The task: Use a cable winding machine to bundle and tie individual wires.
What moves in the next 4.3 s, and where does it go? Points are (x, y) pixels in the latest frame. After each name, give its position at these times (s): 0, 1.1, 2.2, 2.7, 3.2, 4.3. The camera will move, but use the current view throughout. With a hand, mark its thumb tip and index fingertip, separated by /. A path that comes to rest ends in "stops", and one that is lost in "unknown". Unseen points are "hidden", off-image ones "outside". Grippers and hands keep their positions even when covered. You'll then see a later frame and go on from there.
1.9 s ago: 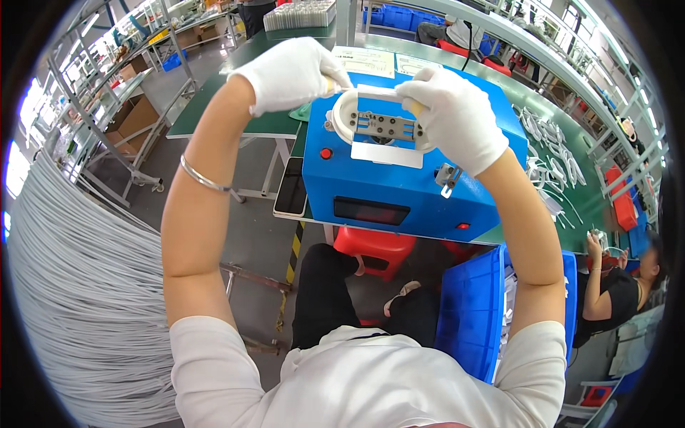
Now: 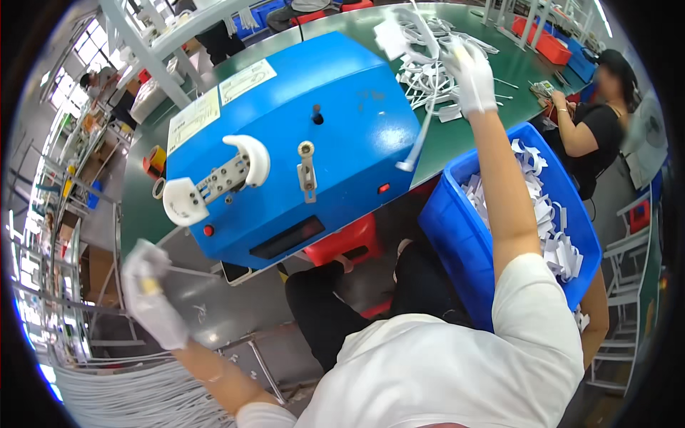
coiled white cable with paper sleeve: (412, 41) (466, 99) stops
left hand: (145, 264)/(146, 249) (358, 299)/(362, 298) (365, 303)/(368, 303) (364, 304)/(367, 303) (364, 304)/(367, 303) (359, 299)/(364, 299)
right hand: (451, 48)/(447, 44) (537, 246)/(547, 248) (557, 270)/(563, 270) (486, 212)/(482, 214) (508, 207)/(506, 203) (508, 202)/(509, 193)

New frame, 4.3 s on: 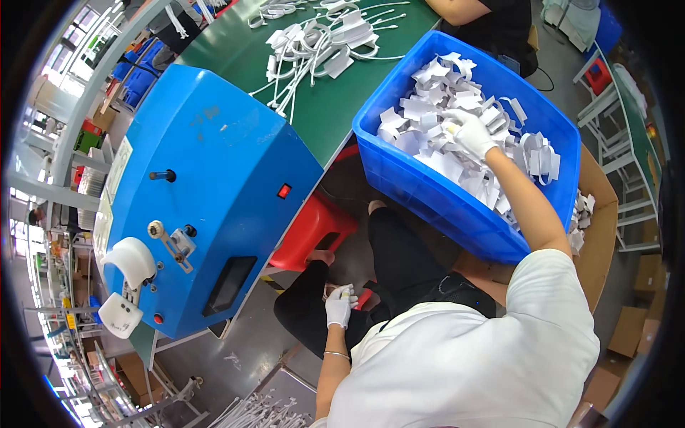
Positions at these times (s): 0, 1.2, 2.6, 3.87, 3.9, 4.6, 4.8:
white paper sleeve: (449, 126) (312, 241) (127, 287) stops
white cable: hidden hidden hidden (214, 399) (215, 394) (305, 332) (289, 333)
left hand: (347, 289)/(352, 286) (279, 287)/(246, 242) (150, 324)/(142, 313) (208, 405)/(208, 404) (213, 399)/(213, 397) (324, 303)/(330, 299) (311, 305)/(321, 296)
right hand: (446, 124)/(444, 113) (292, 240)/(288, 224) (112, 232)/(109, 211) (313, 317)/(308, 316) (313, 324)/(309, 322) (323, 292)/(314, 280) (281, 312)/(270, 303)

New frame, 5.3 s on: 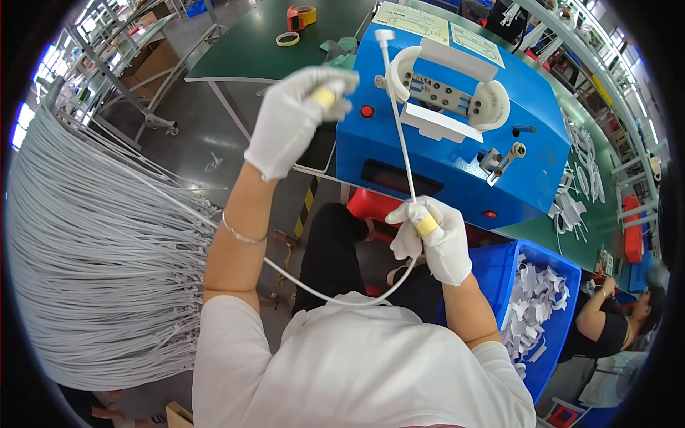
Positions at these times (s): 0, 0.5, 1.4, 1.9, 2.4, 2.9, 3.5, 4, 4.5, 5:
white paper sleeve: (447, 92) (447, 92) (447, 92) (447, 92) (447, 92) (442, 91) (444, 92) (442, 94) (447, 95) (581, 200)
white cable: (396, 287) (454, 259) (502, 261) (544, 190) (499, 102) (431, 68) (437, 71) (432, 69) (439, 75) (578, 186)
left hand: (341, 87)/(350, 82) (384, 57)/(387, 56) (378, 291)/(382, 296) (407, 289)/(416, 285) (478, 58)/(490, 68) (390, 44)/(402, 46) (420, 58)/(423, 55) (422, 60)/(423, 46) (416, 31)/(399, 33) (220, 52)/(231, 39)
right hand: (413, 205)/(395, 219) (468, 232)/(448, 246) (555, 154)/(545, 161) (560, 192)/(549, 201) (529, 71)/(530, 68) (485, 85)/(472, 65) (462, 49)/(453, 56) (460, 71)/(461, 68) (452, 59)/(456, 60) (584, 196)/(583, 190)

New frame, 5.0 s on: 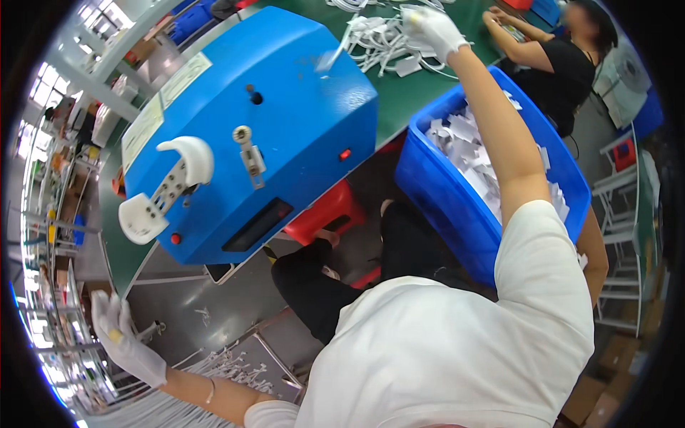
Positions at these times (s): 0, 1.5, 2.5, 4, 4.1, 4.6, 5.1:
white paper sleeve: (412, 32) hidden hidden (357, 25) (357, 25) (357, 25) hidden
white cable: (396, 27) hidden hidden (363, 30) (363, 30) (363, 30) hidden
white paper sleeve: hidden (158, 224) (164, 191) stops
white cable: hidden hidden hidden (179, 372) (191, 355) (357, 223) (292, 246)
left hand: (98, 320)/(95, 296) (118, 223)/(101, 213) (184, 277)/(170, 272) (184, 371)/(182, 371) (209, 352)/(206, 349) (355, 267)/(359, 260) (329, 261)/(331, 251)
right hand: (410, 26)/(405, 23) (187, 116)/(181, 100) (299, 123)/(281, 110) (348, 261)/(345, 260) (348, 267)/(345, 265) (345, 238)/(325, 230) (263, 271)/(265, 276)

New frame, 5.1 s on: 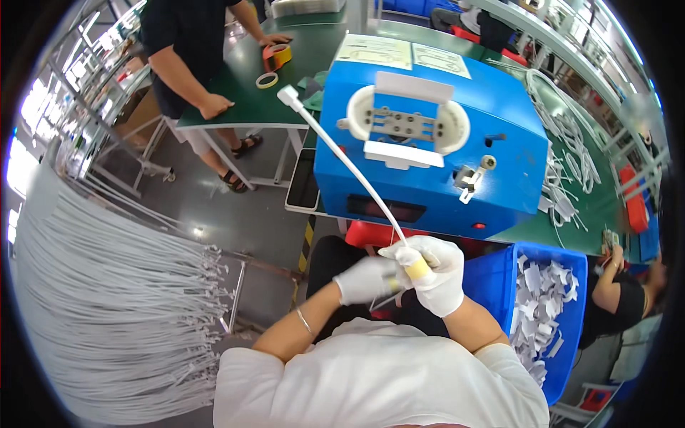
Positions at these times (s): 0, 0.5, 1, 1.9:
white cable: (405, 248) (396, 234) (526, 155) (513, 166)
left hand: (400, 279)/(406, 274) (346, 100)/(348, 90) (326, 111)/(333, 101) (298, 103)/(306, 88)
right hand: (400, 249)/(389, 252) (398, 237)/(386, 246) (545, 164)/(541, 161) (537, 187)/(532, 195)

